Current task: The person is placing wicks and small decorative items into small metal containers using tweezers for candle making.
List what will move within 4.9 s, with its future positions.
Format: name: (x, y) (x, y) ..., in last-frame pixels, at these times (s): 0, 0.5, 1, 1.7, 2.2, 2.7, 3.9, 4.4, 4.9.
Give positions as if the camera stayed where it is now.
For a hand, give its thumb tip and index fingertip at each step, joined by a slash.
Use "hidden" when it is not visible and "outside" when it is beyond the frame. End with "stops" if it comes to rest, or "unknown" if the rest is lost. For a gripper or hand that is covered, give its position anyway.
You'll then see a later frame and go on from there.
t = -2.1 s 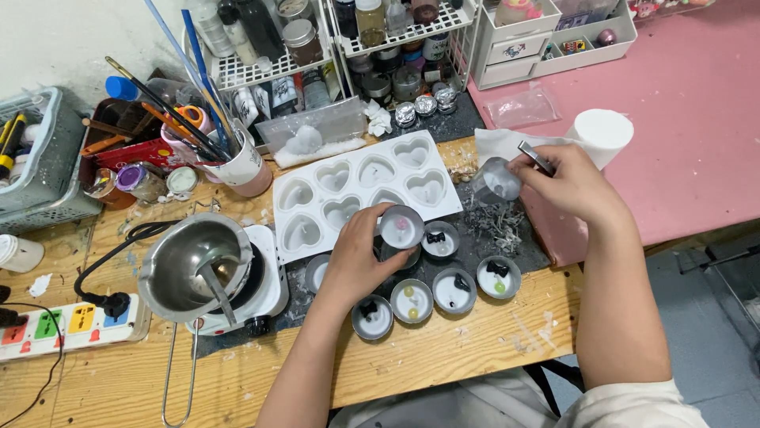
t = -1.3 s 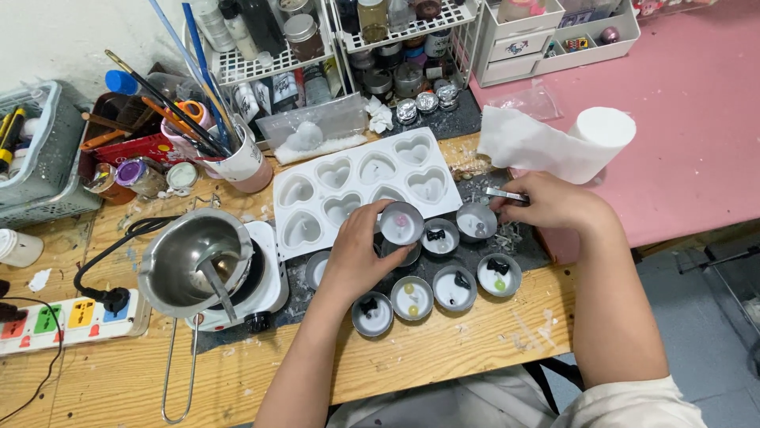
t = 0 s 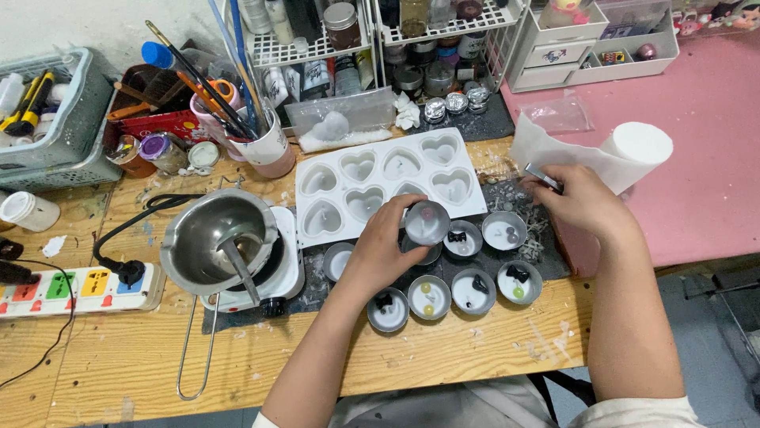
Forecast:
metal tweezers: (543, 177) (528, 183) (462, 228) (479, 244) (468, 256) (468, 256) (511, 202) (540, 185) (531, 172)
metal tin with pink beads: (425, 224) (426, 224) (440, 232) (442, 234) (442, 235) (441, 234) (351, 308) (351, 316) (354, 318)
left hand: (429, 249)/(422, 198) (430, 249)/(421, 198) (443, 261)/(433, 206) (442, 265)/(433, 208) (438, 265)/(435, 211) (437, 263)/(432, 210) (361, 336)/(337, 285) (376, 328)/(330, 281) (365, 277)/(329, 242)
right hand: (528, 197)/(523, 185) (520, 209)/(521, 193) (467, 242)/(450, 219) (476, 256)/(446, 239) (472, 264)/(443, 246) (471, 263)/(441, 244) (489, 200)/(474, 187) (518, 181)/(506, 171) (525, 180)/(526, 165)

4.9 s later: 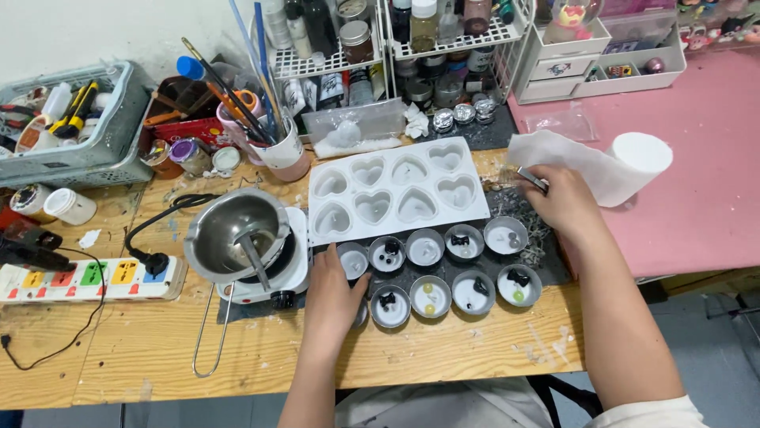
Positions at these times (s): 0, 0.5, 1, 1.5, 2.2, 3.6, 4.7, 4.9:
metal tweezers: (531, 180) (521, 184) (502, 185) (508, 184) (503, 170) (364, 300) (501, 186) (503, 178)
metal tin with plain white wax: (350, 262) (356, 264) (372, 244) (400, 228) (389, 228) (354, 242) (374, 235) (379, 235)
left hand: (367, 277)/(333, 242) (375, 277)/(338, 247) (390, 261)/(357, 221) (417, 250)/(392, 206) (405, 250)/(381, 203) (367, 258)/(341, 218) (385, 260)/(366, 212) (387, 257)/(375, 212)
right hand: (524, 187)/(526, 173) (523, 196)/(520, 179) (501, 197)/(501, 179) (508, 198)/(509, 179) (500, 186)/(512, 181) (362, 315)/(360, 301) (486, 197)/(490, 187) (496, 194)/(499, 179)

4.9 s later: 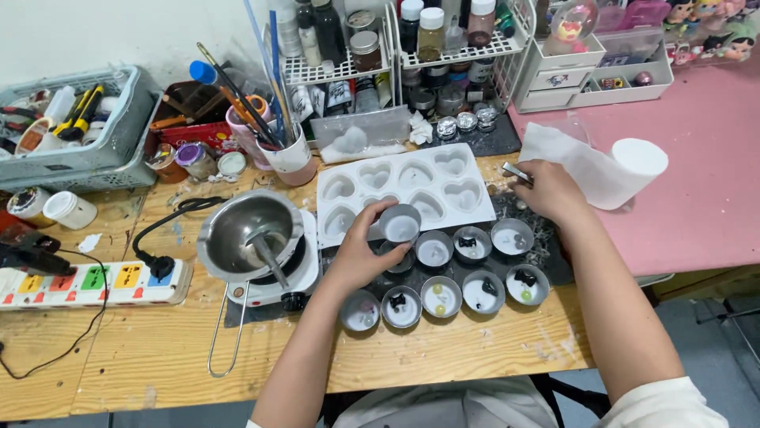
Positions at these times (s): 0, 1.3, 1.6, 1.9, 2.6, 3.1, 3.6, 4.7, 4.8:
metal tweezers: (518, 172) (520, 159) (531, 164) (537, 167) (534, 171) (534, 171) (515, 163) (539, 144) (542, 145)
white silicone heart mold: (404, 194) (404, 194) (404, 194) (404, 194) (404, 194) (404, 194) (415, 182) (408, 175) (409, 174)
metal tin with plain white wax: (400, 225) (415, 227) (404, 229) (394, 241) (363, 252) (369, 249) stops
left hand: (407, 248)/(395, 202) (421, 254)/(412, 203) (409, 257)/(401, 202) (395, 266)/(391, 217) (367, 274)/(353, 234) (375, 263)/(359, 226) (392, 238)/(394, 221) (465, 209)/(456, 193) (464, 208)/(455, 193)
right hand: (511, 188)/(513, 174) (511, 179)/(513, 169) (519, 182)/(521, 170) (523, 187)/(525, 179) (523, 188)/(523, 180) (522, 186)/(524, 176) (493, 182)/(502, 183) (514, 155)/(509, 150) (522, 158)/(523, 150)

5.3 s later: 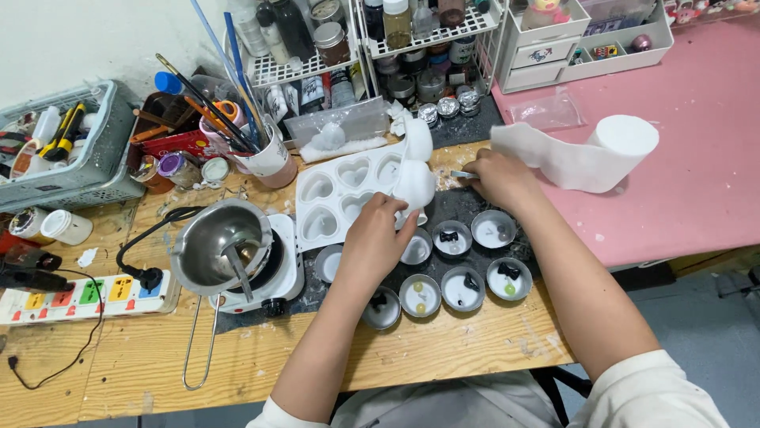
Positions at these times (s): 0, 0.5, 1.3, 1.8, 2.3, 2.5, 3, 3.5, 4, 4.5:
metal tweezers: (464, 176) (461, 174) (488, 148) (506, 210) (528, 195) (534, 192) (537, 197) (531, 195) (545, 192) (494, 219)
metal tin with grey beads: (493, 229) (493, 229) (493, 229) (493, 227) (511, 201) (510, 201) (496, 207) (484, 194) (482, 192) (460, 192)
left hand: (416, 215)/(405, 209) (413, 219)/(404, 211) (456, 219)/(444, 201) (453, 248)/(449, 221) (449, 260)/(443, 233) (449, 263)/(445, 233) (498, 244)/(466, 184) (492, 216)/(470, 191) (490, 213)/(462, 174) (476, 215)/(443, 176)
right hand: (467, 184)/(465, 173) (464, 182)/(459, 168) (488, 165)/(488, 146) (488, 253)/(505, 202) (501, 222)/(514, 184) (508, 216)/(522, 179) (506, 211)/(504, 193) (502, 226)/(500, 192) (518, 216)/(519, 206) (489, 245)/(497, 224)

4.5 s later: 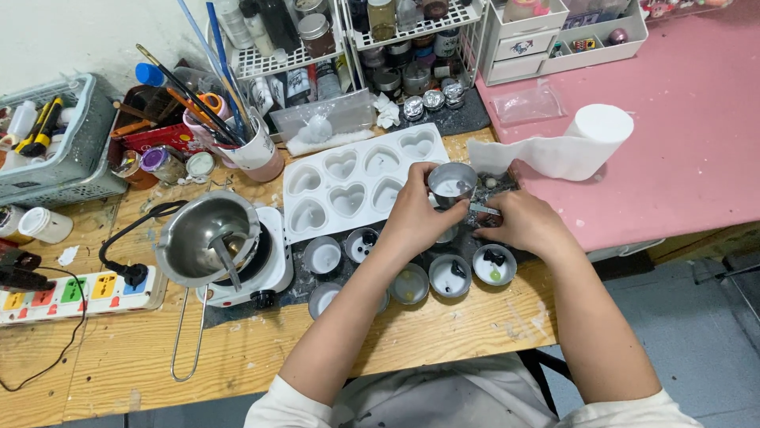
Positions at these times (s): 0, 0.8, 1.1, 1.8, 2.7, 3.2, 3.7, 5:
metal tweezers: (484, 210) (506, 197) (524, 188) (540, 206) (522, 245) (512, 266) stops
metal tin with pink beads: (325, 302) (325, 302) (325, 302) (325, 302) (325, 302) (319, 316) (312, 317) (279, 333)
metal tin with grey beads: (451, 184) (480, 215) (483, 223) (477, 230) stops
left hand: (467, 206)/(435, 169) (479, 244)/(473, 191) (474, 248)/(477, 199) (444, 260)/(441, 219) (344, 337)/(299, 297) (345, 329)/(302, 294) (343, 326)/(305, 295) (380, 327)/(344, 285)
right hand: (480, 237)/(488, 216) (503, 223)/(510, 207) (514, 208)/(518, 196) (548, 179)/(542, 186) (488, 284)/(488, 259) (356, 336)/(359, 285) (360, 332)/(360, 283) (424, 318)/(439, 260)

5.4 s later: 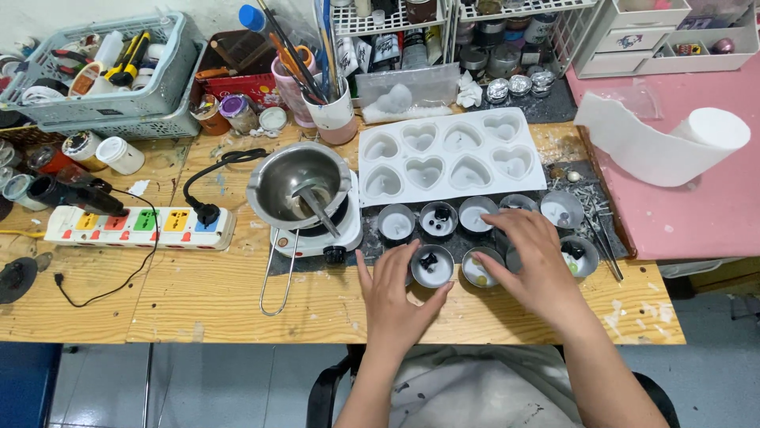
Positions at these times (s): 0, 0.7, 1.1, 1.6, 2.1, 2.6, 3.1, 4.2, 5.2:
metal tin with black bow: (431, 266) (396, 265) (402, 268) (405, 267) (428, 257) (437, 259) (433, 259) (460, 264) hidden
metal tin with yellow beads: (481, 267) (442, 270) stops
metal tin with black bow and two black beads: (437, 220) (437, 220) (437, 220) (447, 212) (484, 263) stops
metal tin with black bow and one dark bead: (531, 258) (531, 258) (531, 258) (531, 258) (531, 258) (531, 258) (535, 255) (437, 220) (437, 220)
left hand: (450, 287)/(416, 242) (415, 283)/(376, 241) (420, 288)/(385, 248) (425, 288)/(390, 247) (445, 276)/(413, 233) (453, 278)/(423, 233) (449, 281)/(419, 235) (475, 292)/(449, 238) (535, 274)/(528, 217)
right hand: (476, 261)/(486, 217) (435, 293)/(445, 237) (433, 242)/(446, 188) (444, 237)/(455, 178) (489, 291)/(482, 227) (514, 288)/(515, 213) (539, 284)/(543, 212) (543, 226)/(530, 196) (571, 277)/(602, 236)

